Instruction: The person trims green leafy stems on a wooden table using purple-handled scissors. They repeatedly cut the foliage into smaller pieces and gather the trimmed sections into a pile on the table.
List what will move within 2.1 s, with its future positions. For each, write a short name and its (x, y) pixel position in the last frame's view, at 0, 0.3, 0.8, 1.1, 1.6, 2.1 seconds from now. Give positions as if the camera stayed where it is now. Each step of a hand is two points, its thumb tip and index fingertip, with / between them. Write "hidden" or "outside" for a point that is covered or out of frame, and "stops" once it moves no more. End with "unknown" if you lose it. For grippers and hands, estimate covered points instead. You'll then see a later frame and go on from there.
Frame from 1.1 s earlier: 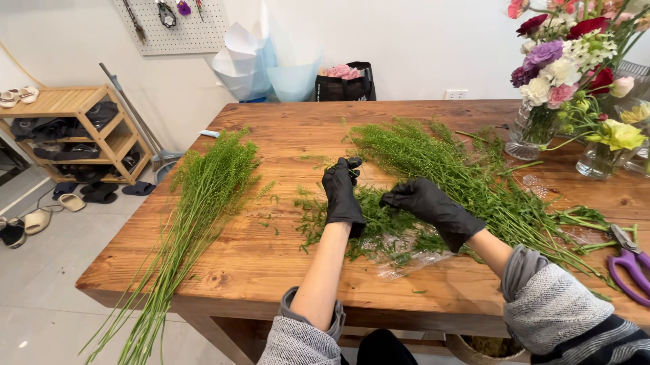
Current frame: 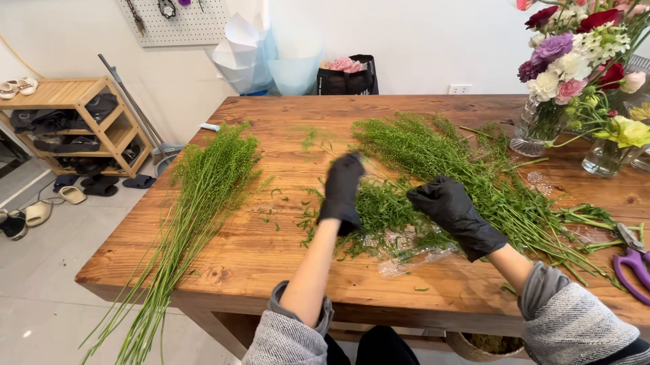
single green leafy stem: (381, 173) (391, 157) (361, 161) (348, 162) (356, 137) (385, 136)
left hand: (369, 155)/(371, 155) (340, 155)/(338, 166) (374, 159)/(382, 167) (343, 144)/(354, 152) (394, 149)/(382, 155) (372, 144)/(348, 135)
right hand: (404, 195)/(413, 198) (417, 196)/(427, 186) (416, 177)/(416, 167) (434, 200)/(440, 170) (426, 188)/(427, 179) (440, 194)/(442, 176)

